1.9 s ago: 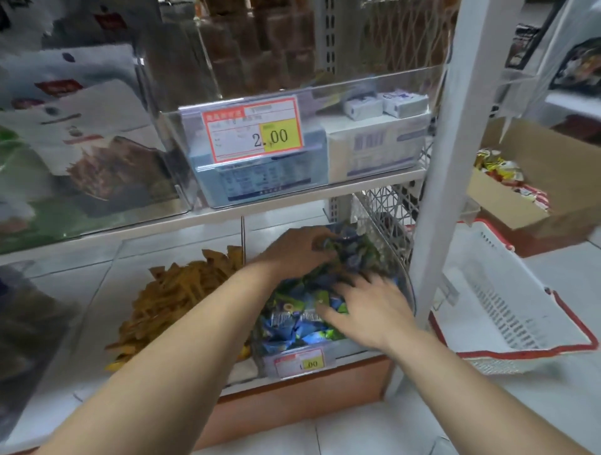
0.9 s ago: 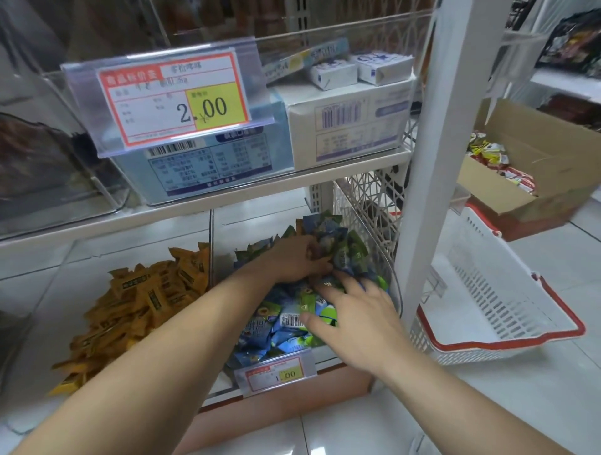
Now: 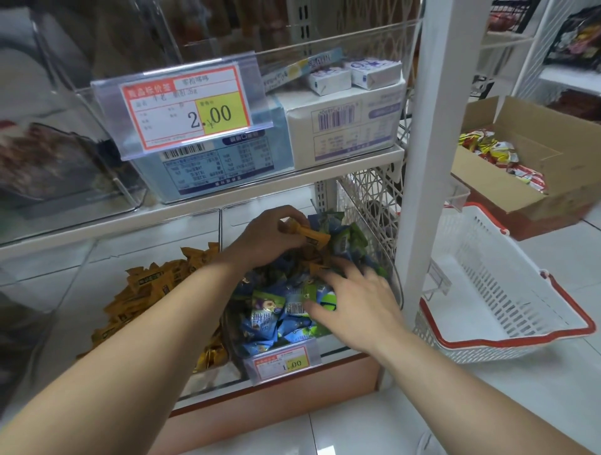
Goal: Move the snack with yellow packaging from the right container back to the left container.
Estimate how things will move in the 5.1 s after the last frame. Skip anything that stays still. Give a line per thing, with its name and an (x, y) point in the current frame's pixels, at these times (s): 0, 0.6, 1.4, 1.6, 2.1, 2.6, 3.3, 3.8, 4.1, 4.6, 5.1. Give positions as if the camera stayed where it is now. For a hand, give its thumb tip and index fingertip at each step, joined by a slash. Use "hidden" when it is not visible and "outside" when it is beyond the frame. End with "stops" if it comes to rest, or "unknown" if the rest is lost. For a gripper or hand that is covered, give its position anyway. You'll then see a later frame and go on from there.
bunch of yellow snack packets: (308, 235) (283, 268) (339, 265) (342, 258) (325, 245) (347, 254) (348, 254) (344, 253) (335, 236) (260, 264) (195, 267)
left hand: (305, 239)/(308, 227) (285, 276)/(289, 257) (326, 267)/(317, 275) (316, 252)/(311, 250) (319, 268)/(313, 258) (316, 225)/(301, 217) (320, 246)/(314, 245) (319, 227)/(317, 220) (299, 207)/(302, 202) (253, 228)/(268, 241) (225, 255)/(210, 242)
right hand: (302, 301)/(312, 269) (280, 278)/(275, 246) (340, 269)/(343, 271) (339, 263)/(339, 264) (321, 243)/(312, 244) (344, 259)/(340, 254) (342, 261)/(338, 257) (342, 261)/(338, 256) (331, 240)/(324, 226) (267, 260)/(269, 239) (223, 283)/(225, 253)

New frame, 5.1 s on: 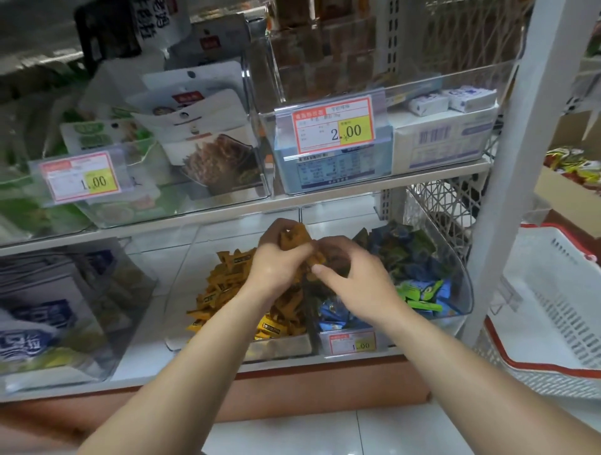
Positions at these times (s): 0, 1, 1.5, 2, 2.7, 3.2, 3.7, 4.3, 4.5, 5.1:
bunch of yellow snack packets: hidden hidden hidden hidden (376, 255) (385, 251) (389, 251) (374, 241) (371, 221) (380, 243)
left hand: (314, 243)/(303, 231) (274, 257)/(267, 239) (277, 267)/(278, 247) (369, 230)/(370, 228) (365, 248)/(357, 236) (383, 274)/(383, 251) (382, 271)/(389, 263) (373, 247)/(356, 245) (379, 228)/(375, 226) (383, 250)/(381, 236)
right hand: (314, 264)/(316, 240) (327, 294)/(333, 266) (330, 292)/(337, 263) (380, 292)/(388, 275) (384, 295)/(388, 275) (385, 295)/(388, 274) (385, 294)/(389, 277) (384, 291)/(390, 276) (385, 271)/(389, 257) (394, 239)/(383, 241)

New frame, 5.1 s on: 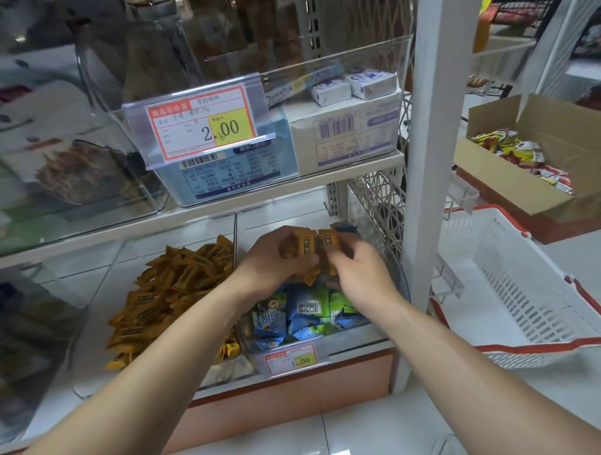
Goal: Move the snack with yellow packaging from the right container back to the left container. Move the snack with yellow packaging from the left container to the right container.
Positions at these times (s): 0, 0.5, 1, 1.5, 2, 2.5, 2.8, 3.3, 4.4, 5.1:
bunch of yellow snack packets: (313, 247) (341, 253) (364, 250) (357, 265) (354, 266) (355, 266) (354, 264) (282, 257) hidden hidden
left hand: (316, 255)/(314, 239) (345, 280)/(348, 228) (333, 248)/(336, 233) (325, 260)/(324, 250) (313, 274)/(323, 244) (319, 265)/(327, 254) (307, 222)/(306, 215) (247, 234)/(250, 234) (167, 297)/(167, 279) (329, 287)/(338, 268)
right hand: (326, 242)/(316, 245) (330, 245)/(327, 242) (342, 241)/(343, 247) (338, 265)/(350, 270) (335, 266)/(349, 267) (335, 267)/(347, 269) (334, 265)/(345, 265) (278, 239)/(279, 251) (229, 281)/(246, 258) (323, 304)/(334, 286)

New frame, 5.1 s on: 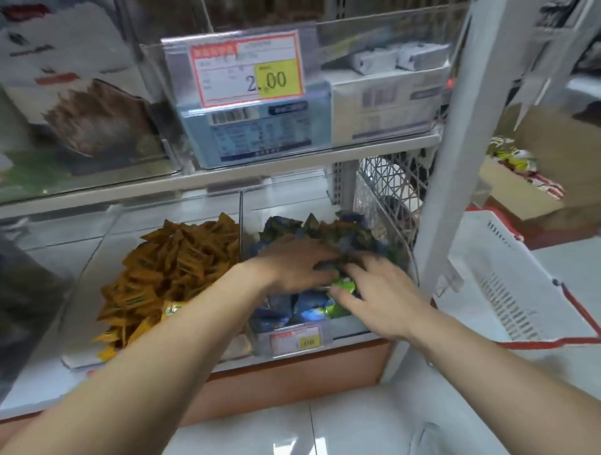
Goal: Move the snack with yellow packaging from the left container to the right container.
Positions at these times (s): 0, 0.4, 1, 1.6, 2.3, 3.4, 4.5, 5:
bunch of yellow snack packets: hidden hidden hidden (347, 203) (338, 225) (351, 249) (325, 220) (232, 238)
left hand: (337, 271)/(345, 254) (334, 237)/(329, 239) (358, 222)/(342, 231) (347, 223)/(344, 209) (352, 232)/(344, 206) (341, 230)/(332, 215) (305, 204)/(306, 195) (229, 237)/(223, 228)
right hand: (331, 287)/(340, 271) (323, 270)/(339, 235) (325, 273)/(333, 244) (322, 273)/(334, 245) (348, 225)/(343, 215) (346, 240)/(356, 245) (349, 211)/(339, 223) (243, 222)/(236, 227)

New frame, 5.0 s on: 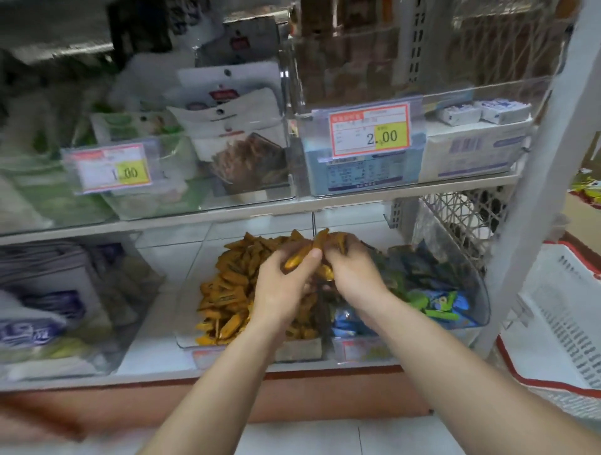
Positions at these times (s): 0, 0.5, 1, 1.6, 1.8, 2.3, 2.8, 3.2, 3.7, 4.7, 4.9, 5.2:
bunch of yellow snack packets: (317, 252) (250, 258) hidden hidden hidden hidden hidden hidden hidden hidden hidden hidden
yellow snack packet: hidden hidden hidden hidden hidden hidden (396, 227) (405, 258) hidden hidden hidden hidden
yellow snack packet: hidden hidden hidden hidden hidden hidden hidden hidden hidden (394, 237) (414, 260) (425, 299)
left hand: (317, 251)/(311, 243) (250, 265)/(249, 241) (314, 279)/(324, 268) (420, 243)/(413, 240) (415, 237)/(409, 240) (417, 247)/(410, 253) (406, 241)/(406, 233) (400, 263)/(397, 253) (295, 262)/(287, 246) (390, 232)/(390, 230) (407, 263)/(410, 256) (419, 256)/(419, 260)
right hand: (326, 239)/(321, 243) (256, 249)/(268, 228) (401, 288)/(409, 270) (403, 295)/(417, 276) (400, 294)/(410, 274) (401, 294)/(408, 281) (399, 294)/(406, 279) (409, 259)/(404, 258) (390, 296)/(396, 268) (398, 288)/(405, 271) (425, 260)/(423, 259) (427, 297)/(421, 285)

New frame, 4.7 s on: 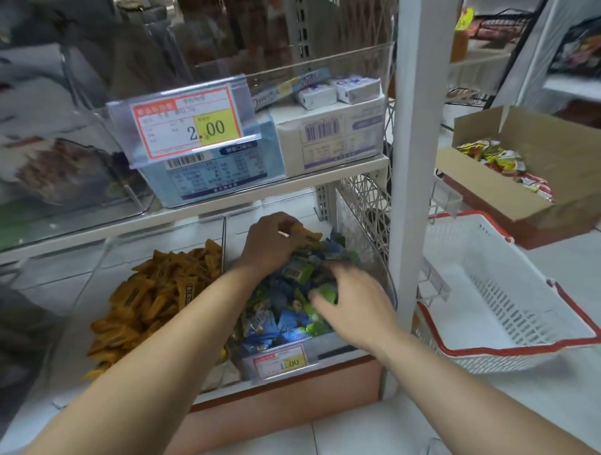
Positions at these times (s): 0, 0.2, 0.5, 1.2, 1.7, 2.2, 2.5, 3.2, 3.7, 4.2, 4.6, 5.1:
yellow snack packet: (306, 235) (321, 258) (337, 298) (338, 301) (335, 292) (334, 257) (343, 267) (373, 306) (373, 304) (367, 303) (367, 305) (364, 299)
yellow snack packet: hidden hidden hidden hidden (326, 240) (313, 269) (333, 272) (366, 315) (366, 314) (362, 313) (361, 316) (354, 308)
yellow snack packet: hidden hidden hidden hidden hidden hidden hidden (342, 276) (342, 276) (349, 271) (352, 275) (331, 223)
left hand: (302, 230)/(302, 228) (315, 262)/(317, 255) (335, 250)/(337, 254) (339, 268)/(342, 259) (315, 224)/(324, 227) (294, 252)/(307, 250) (312, 263)/(323, 258) (330, 272)/(324, 262) (304, 251)/(296, 238) (356, 281)/(348, 260) (354, 288)/(343, 274) (336, 233)/(329, 234)
right hand: (308, 291)/(319, 269) (331, 257)/(331, 255) (338, 296)/(333, 283) (338, 300)/(333, 289) (337, 291)/(333, 274) (335, 257)/(331, 240) (327, 275)/(326, 251) (367, 319)/(360, 293) (365, 315)/(362, 288) (363, 316)/(359, 287) (361, 318)/(357, 289) (352, 307)/(352, 283)

